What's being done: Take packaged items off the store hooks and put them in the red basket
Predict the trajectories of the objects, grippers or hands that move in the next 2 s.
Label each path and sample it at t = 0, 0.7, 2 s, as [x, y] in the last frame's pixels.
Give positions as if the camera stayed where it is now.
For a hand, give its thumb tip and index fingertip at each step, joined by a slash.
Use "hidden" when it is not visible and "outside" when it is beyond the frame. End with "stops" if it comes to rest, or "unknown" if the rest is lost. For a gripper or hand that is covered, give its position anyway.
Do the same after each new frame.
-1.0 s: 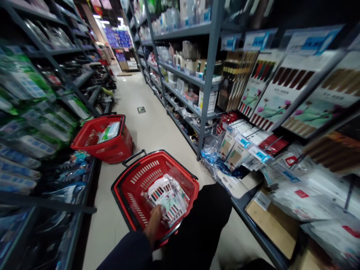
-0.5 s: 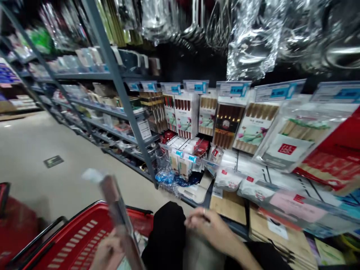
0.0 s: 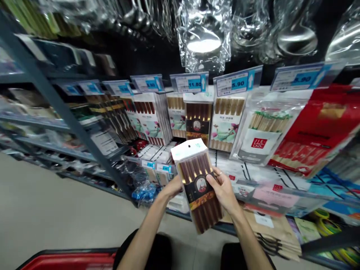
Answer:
dark brown chopstick pack with black label: [199, 186] [192, 180] [192, 126]
left hand: [193, 173]/[194, 173] [189, 152]/[189, 149] [186, 107]/[186, 110]
right hand: [207, 175]/[204, 167] [205, 150]/[206, 150] [203, 108]/[212, 101]

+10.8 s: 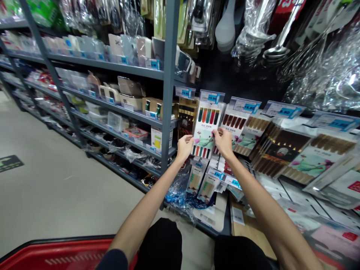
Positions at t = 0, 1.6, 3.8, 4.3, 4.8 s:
left hand: [195, 139]/[194, 137] [203, 99]/[203, 106] unknown
right hand: [215, 130]/[213, 131] [217, 104]/[216, 106] [233, 264]/[230, 262] outside outside

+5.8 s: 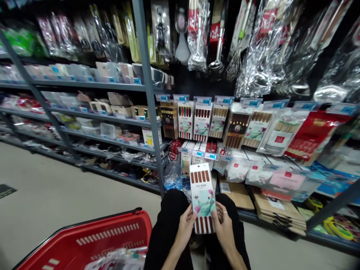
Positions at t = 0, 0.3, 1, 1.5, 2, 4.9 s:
white pack of reddish-brown chopsticks: [202, 199] [207, 150] [202, 127] [202, 125] [202, 123] hidden
left hand: [197, 210]/[197, 199] [200, 162]/[198, 155] [194, 139]/[191, 135] [194, 137]/[191, 133] [194, 141]/[193, 137] [99, 255]/[99, 256]
right hand: [215, 210]/[215, 202] [216, 164]/[219, 156] [206, 140]/[209, 135] [205, 138]/[210, 133] [205, 135]/[209, 131] unknown

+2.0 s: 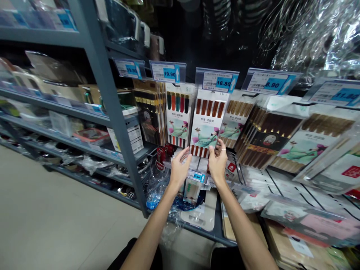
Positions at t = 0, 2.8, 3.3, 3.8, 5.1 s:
small red and white packet: hidden outside [154, 218] [191, 217] [207, 249]
left hand: [192, 155]/[190, 148] outside [155, 236]/[159, 225] [194, 226]/[200, 215] [210, 246]/[217, 250]

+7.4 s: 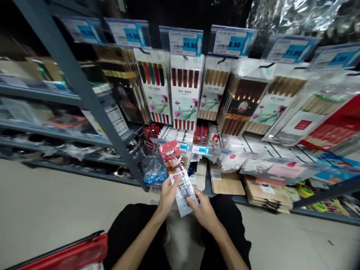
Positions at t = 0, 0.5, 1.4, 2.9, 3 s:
small red and white packet: [178, 178] [194, 194] [200, 158] stops
left hand: [181, 176]/[182, 175] [198, 192]/[198, 186] [198, 153]/[197, 152] [200, 159]/[199, 155] [198, 156]/[197, 155]
right hand: [187, 198]/[186, 197] [202, 167]/[201, 168] [205, 149]/[202, 149] [203, 143]/[204, 140] [206, 149]/[205, 148]

